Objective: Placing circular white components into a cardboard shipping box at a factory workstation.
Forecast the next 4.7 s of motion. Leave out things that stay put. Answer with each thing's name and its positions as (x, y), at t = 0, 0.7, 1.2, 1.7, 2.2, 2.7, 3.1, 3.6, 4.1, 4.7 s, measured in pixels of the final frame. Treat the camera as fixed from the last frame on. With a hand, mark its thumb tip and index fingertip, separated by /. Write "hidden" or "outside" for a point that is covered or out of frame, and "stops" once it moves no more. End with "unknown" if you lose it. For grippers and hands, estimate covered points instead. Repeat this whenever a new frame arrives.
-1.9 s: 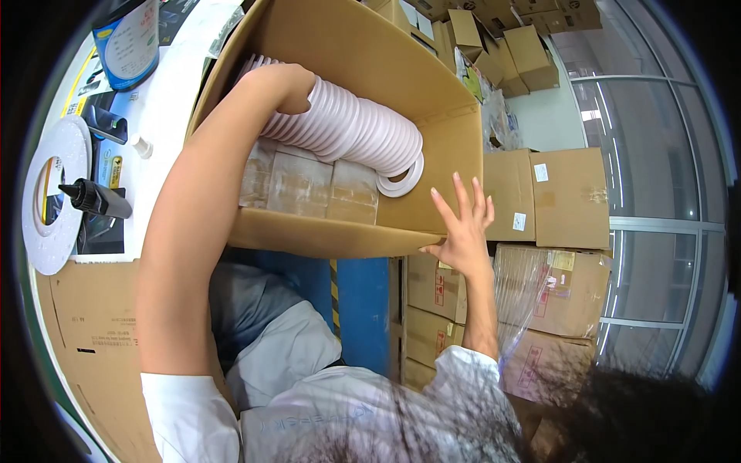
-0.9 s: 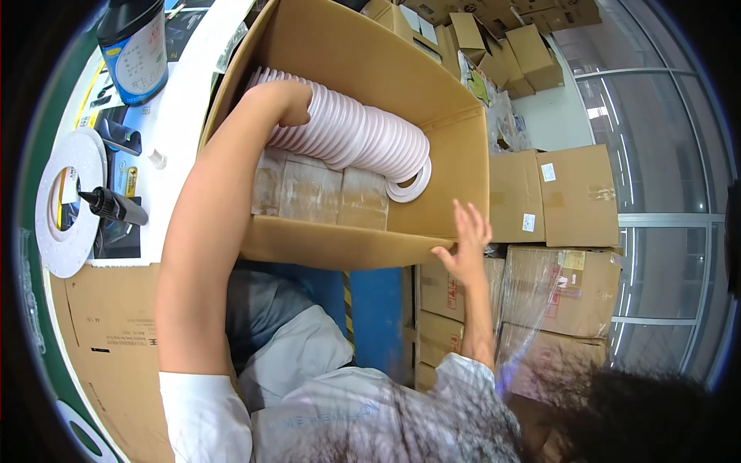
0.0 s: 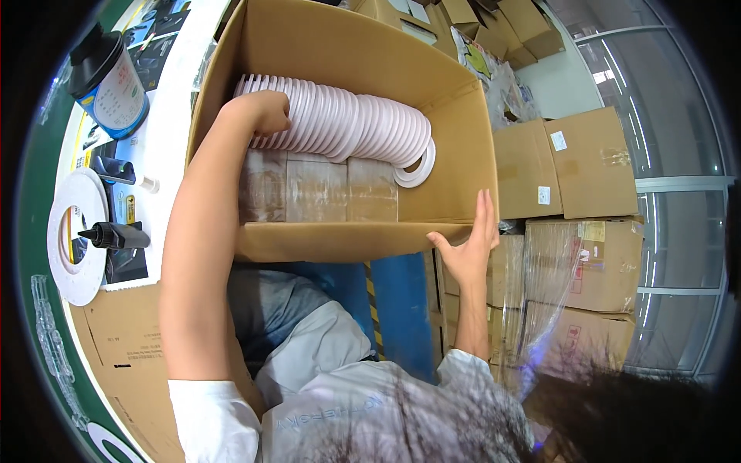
left hand: (284, 124)/(275, 126) (291, 127)/(279, 128) (284, 128)/(272, 131) (277, 131)/(267, 136) (276, 130)/(268, 136) (282, 125)/(273, 132) (282, 126)/(273, 131) (282, 128)/(276, 132) (285, 126)/(280, 130) (333, 135)/(340, 133)
right hand: (432, 234)/(482, 192) (377, 238)/(400, 164) (451, 264)/(486, 225) (423, 309)/(463, 269) (440, 238)/(451, 220) (434, 226)/(441, 216) (421, 225)/(425, 215) (357, 275)/(374, 243) (384, 295)/(374, 247) (392, 217)/(393, 226)

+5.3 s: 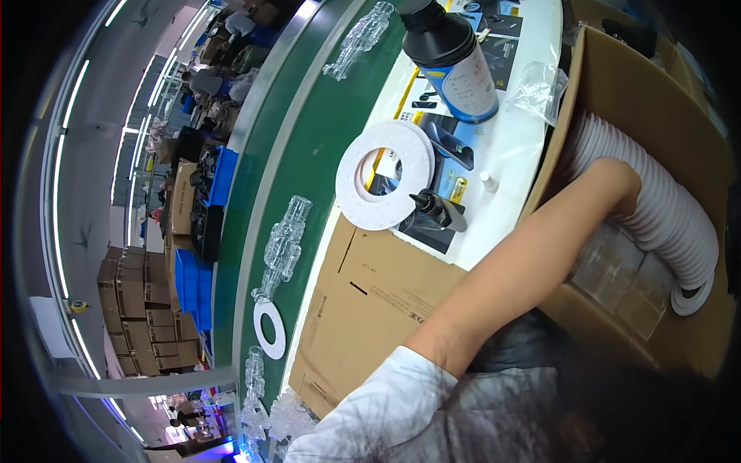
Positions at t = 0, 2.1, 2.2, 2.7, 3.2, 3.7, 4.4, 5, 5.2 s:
flat white ring: hidden hidden hidden hidden hidden hidden hidden (668, 162) (664, 190)
flat white ring: hidden hidden hidden hidden hidden hidden hidden (666, 159) (663, 186)
left hand: (626, 218)/(621, 220) (639, 279)/(632, 280) (661, 288)/(654, 291) (608, 206)/(603, 200) (600, 183)/(600, 150) (586, 146)/(569, 135) (561, 148)/(556, 157) (678, 180)/(661, 165) (680, 183)/(668, 176)

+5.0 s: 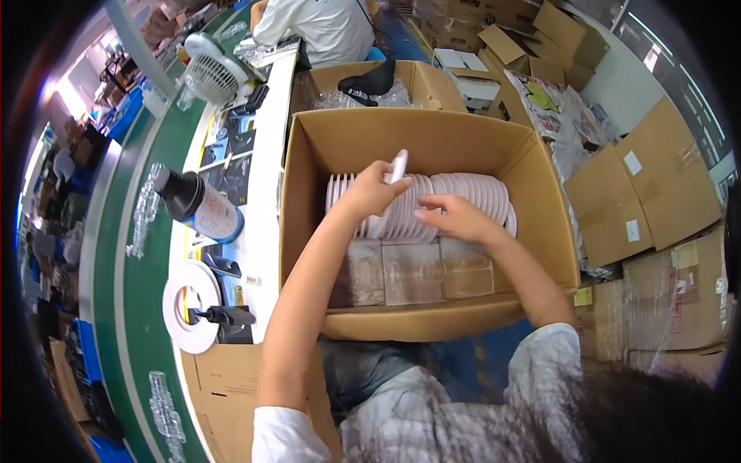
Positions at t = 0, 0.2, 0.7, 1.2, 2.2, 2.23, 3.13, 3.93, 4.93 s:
flat white ring: (397, 174) (404, 195) (387, 209) (416, 178) (421, 158) (417, 162) (425, 178) (422, 173) (429, 171)
flat white ring: (394, 172) (402, 193) (386, 196) (374, 167) (366, 210) (366, 210) (389, 198) (377, 209) (372, 192)
left hand: (409, 180)/(395, 179) (413, 180)/(406, 182) (401, 176)/(396, 179) (376, 160)/(381, 171) (381, 182)/(376, 191) (381, 181)/(376, 193) (377, 161)/(389, 170) (378, 161)/(375, 175) (387, 162)/(381, 177)
right hand: (420, 215)/(418, 205) (403, 225)/(409, 223) (399, 203)/(398, 205) (437, 155)/(417, 161) (418, 154)/(416, 145) (416, 156)/(414, 150) (425, 168)/(427, 173) (424, 163)/(424, 167) (435, 158)/(433, 162)

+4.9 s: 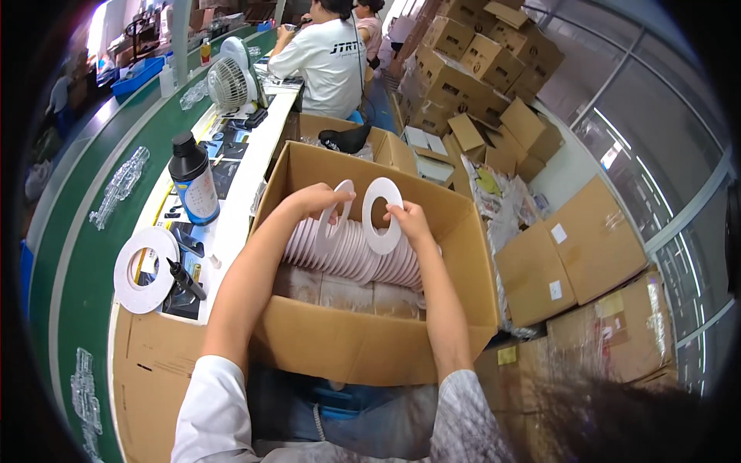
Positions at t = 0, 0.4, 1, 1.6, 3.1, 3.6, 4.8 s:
flat white ring: (382, 215) (389, 203) (399, 196) (397, 195) (450, 182) (369, 212) (433, 185)
flat white ring: (333, 220) (338, 207) (346, 185) (347, 195) (335, 208) (331, 226) (333, 222)
left hand: (352, 197)/(343, 210) (348, 212)/(341, 211) (333, 166)/(343, 180) (347, 180)/(349, 183) (348, 218)/(333, 208) (339, 234)/(329, 225) (342, 224)/(332, 216)
right hand: (390, 205)/(388, 209) (396, 194)/(390, 200) (396, 197)/(395, 199) (394, 198)/(395, 198) (429, 190)/(429, 193) (378, 225)/(385, 227) (412, 204)/(411, 208)

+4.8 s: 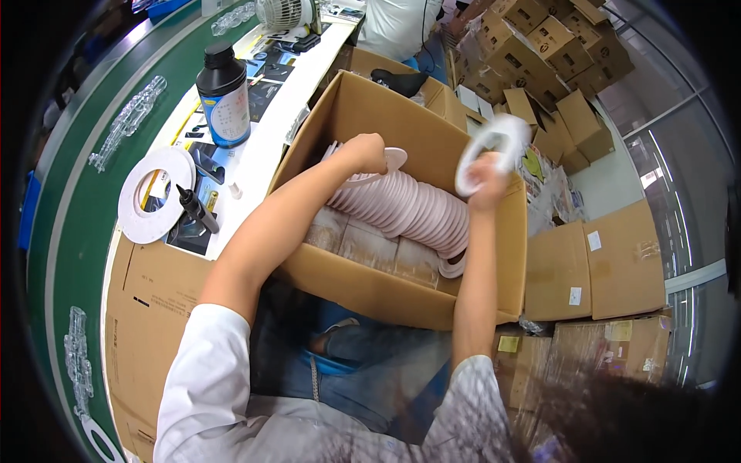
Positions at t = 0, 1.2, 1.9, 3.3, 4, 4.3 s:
flat white ring: (492, 155) (423, 202) (409, 209) (425, 176) (423, 159) (428, 174)
flat white ring: (373, 168) (426, 103) (418, 148) (398, 105) (423, 157) (429, 168)
left hand: (383, 172)/(373, 161) (413, 137)/(408, 133) (398, 148)/(395, 141) (406, 118)/(394, 116) (413, 124)/(414, 142) (434, 150)/(433, 156)
right hand: (465, 169)/(463, 173) (425, 201)/(424, 203) (414, 197)/(404, 200) (442, 185)/(431, 185) (457, 165)/(457, 151) (443, 169)/(465, 157)

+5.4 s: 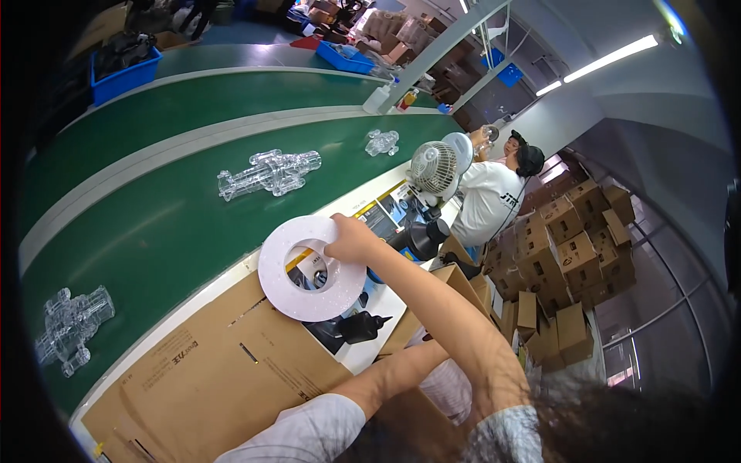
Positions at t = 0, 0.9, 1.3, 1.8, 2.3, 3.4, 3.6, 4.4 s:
flat white ring: hidden hidden hidden hidden hidden (375, 296) (370, 291) (448, 332)
left hand: (421, 338)/(437, 314) (377, 316)/(381, 294) (365, 306)/(364, 287) (394, 322)/(391, 306) (415, 355)/(410, 342) (391, 300)/(379, 288) (383, 287)/(371, 289) (463, 319)/(450, 326)
right hand: (327, 249)/(332, 222) (312, 260)/(328, 243) (313, 255)/(322, 241) (317, 243)/(331, 222) (485, 327)/(482, 326) (458, 398)/(454, 402) (457, 393)/(453, 398) (458, 348)/(452, 348)

